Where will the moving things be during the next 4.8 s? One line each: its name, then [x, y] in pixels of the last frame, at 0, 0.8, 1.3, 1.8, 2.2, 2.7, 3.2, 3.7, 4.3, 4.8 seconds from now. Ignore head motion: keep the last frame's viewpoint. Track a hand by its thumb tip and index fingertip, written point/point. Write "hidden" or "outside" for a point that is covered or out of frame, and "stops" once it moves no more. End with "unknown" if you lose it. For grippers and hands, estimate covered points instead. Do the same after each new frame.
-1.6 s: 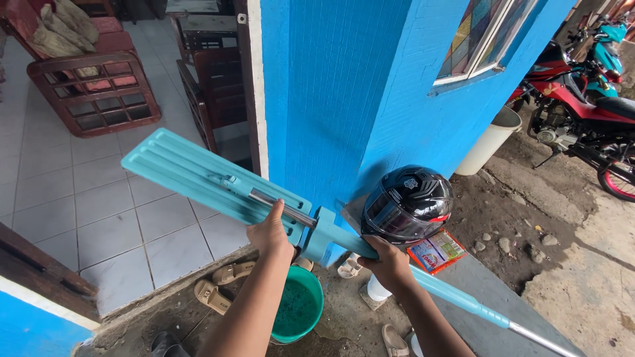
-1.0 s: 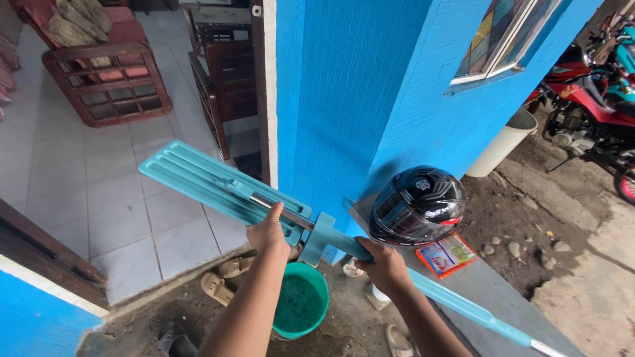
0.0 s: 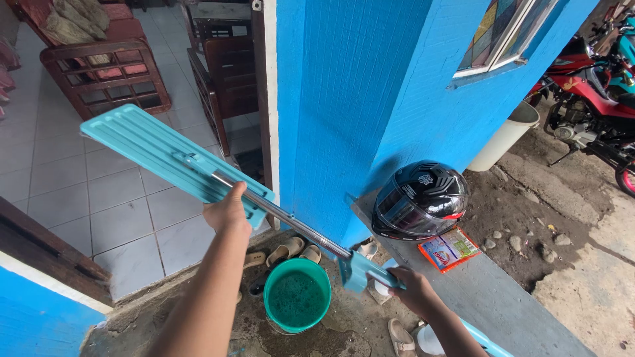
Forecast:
teal flat mop: [322, 242] [337, 240] [327, 232] [331, 230] [331, 232] [328, 235] [328, 236] [331, 232] [329, 231] [320, 225]
left hand: [242, 183]/[223, 183] [283, 196]/[270, 189] [289, 194]/[279, 190] [279, 194]/[274, 189] [264, 200]/[270, 200] [288, 187]/[271, 201] [285, 191]/[270, 191] [287, 183]/[272, 174] [287, 166]/[287, 157] [276, 166]/[272, 157]
right hand: [391, 292]/[387, 273] [369, 256]/[362, 267] [355, 241]/[352, 257] [345, 268]/[349, 266] [350, 272]/[349, 270] [344, 272]/[347, 250] [342, 280]/[342, 265] [338, 277]/[348, 260] [340, 288]/[341, 276] [331, 282]/[333, 275]

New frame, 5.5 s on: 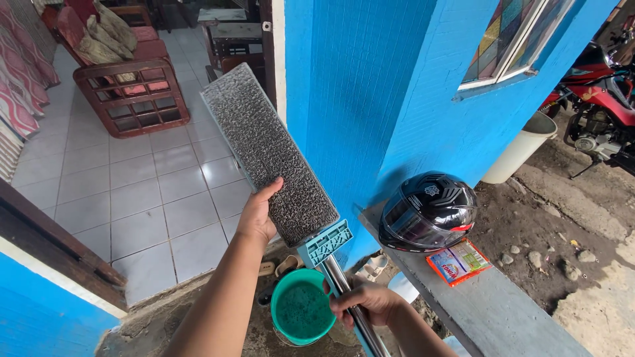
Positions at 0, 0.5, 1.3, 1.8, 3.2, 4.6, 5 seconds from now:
teal flat mop: [325, 244] [311, 234] [317, 242] [318, 239] [295, 238] [309, 256] [319, 243]
left hand: [281, 179]/[286, 173] [271, 171]/[264, 163] [282, 182]/[277, 172] [284, 175]/[277, 166] [267, 166]/[257, 158] [227, 180]/[218, 176] [248, 171]/[249, 164]
right hand: [338, 308]/[327, 291] [342, 291]/[338, 282] [346, 280]/[339, 269] [345, 261]/[335, 266] [327, 259]/[315, 258] [347, 268]/[344, 280] [345, 257]/[334, 279]

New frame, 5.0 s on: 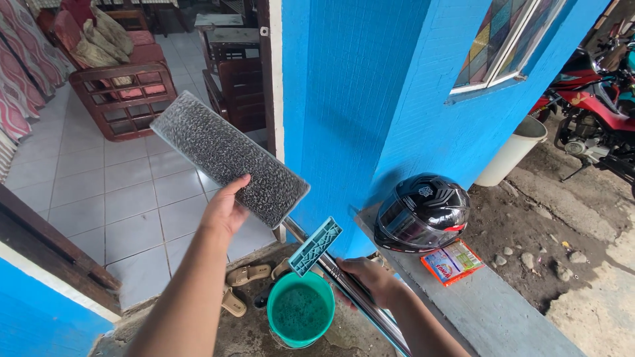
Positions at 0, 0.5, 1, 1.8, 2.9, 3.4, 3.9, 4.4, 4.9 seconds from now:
teal flat mop: [316, 247] [315, 243] [314, 240] [319, 264] [323, 237] [324, 232] [360, 228] [357, 218] [351, 233]
left hand: [245, 175]/[245, 168] [263, 186]/[261, 176] [267, 182]/[263, 171] [239, 169]/[237, 160] [263, 189]/[261, 183] [258, 194]/[258, 187] [255, 215]/[260, 143] [260, 175]/[250, 160] [231, 163]/[247, 176]
right hand: [341, 260]/[331, 282] [340, 254]/[328, 277] [336, 249]/[328, 267] [353, 274]/[345, 289] [338, 259]/[346, 243] [340, 253]/[345, 248] [384, 245]/[386, 225] [380, 237]/[374, 225] [376, 246]/[375, 253]

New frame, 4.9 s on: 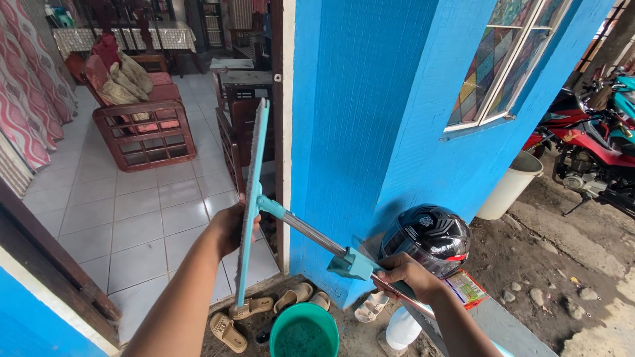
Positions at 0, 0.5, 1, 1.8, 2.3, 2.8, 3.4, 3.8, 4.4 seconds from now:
teal flat mop: [353, 261] [351, 256] [347, 257] [346, 261] [355, 253] [352, 267] [367, 286] [361, 271] [352, 276]
left hand: [241, 193]/[256, 205] [253, 184]/[274, 200] [251, 190]/[264, 204] [241, 212]/[253, 210] [235, 233]/[258, 221] [240, 213]/[239, 217] [252, 242]/[271, 233] [252, 232]/[255, 222] [236, 225]/[234, 226]
right hand: [378, 274]/[378, 281] [373, 272]/[371, 280] [370, 275]/[371, 285] [368, 280]/[362, 269] [379, 273]/[374, 252] [376, 281]/[378, 287] [396, 297]/[394, 298] [393, 291]/[381, 282] [377, 289]/[373, 287]

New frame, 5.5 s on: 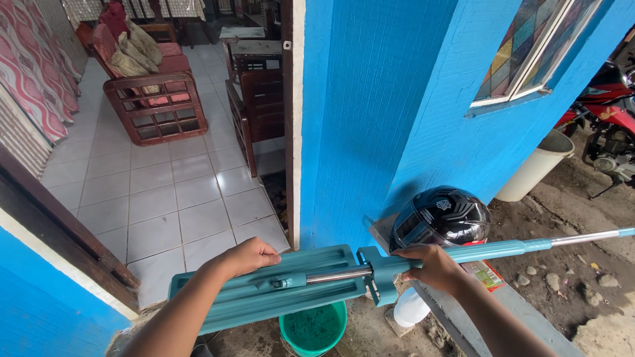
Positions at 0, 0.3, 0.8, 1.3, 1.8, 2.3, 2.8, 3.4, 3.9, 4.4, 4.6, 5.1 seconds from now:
teal flat mop: [378, 271] [372, 277] [364, 258] [340, 243] [336, 236] [375, 236] [382, 242] [336, 224] [331, 230] [335, 232] [337, 232] [333, 229]
left hand: [280, 260]/[280, 261] [276, 263]/[271, 267] [314, 299]/[302, 302] [298, 218]/[286, 219] [281, 209]/[286, 217] [249, 209]/[277, 227] [254, 231]/[265, 256] [258, 209]/[265, 211] [246, 191]/[217, 175] [264, 194]/[249, 184] [266, 196]/[251, 186] [264, 194]/[228, 188]
right hand: [405, 281]/[391, 251] [398, 290]/[387, 262] [387, 269]/[389, 272] [357, 263]/[357, 256] [359, 247]/[366, 261] [391, 243]/[392, 252] [397, 247]/[404, 259] [349, 240]/[361, 228] [354, 246]/[359, 231] [359, 248]/[363, 232] [362, 249]/[366, 230] [347, 250]/[362, 232]

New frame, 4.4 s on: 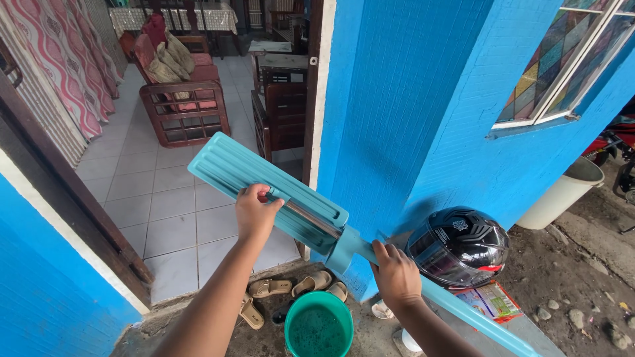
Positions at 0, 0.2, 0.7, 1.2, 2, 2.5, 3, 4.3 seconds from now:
teal flat mop: [347, 244] [349, 244] [345, 240] [350, 253] [377, 249] [373, 229] [359, 224] [352, 196]
left hand: [281, 201]/[267, 190] [283, 203]/[269, 192] [280, 201]/[247, 192] [272, 217]/[278, 199] [254, 245]/[266, 236] [248, 227]/[259, 231] [267, 239]/[251, 228] [338, 224]/[331, 220]
right hand: [370, 262]/[375, 246] [373, 262]/[378, 244] [358, 262]/[374, 246] [357, 278]/[364, 262] [395, 252]/[395, 251] [412, 245]/[398, 218] [402, 229]/[394, 205] [365, 150]/[396, 158]

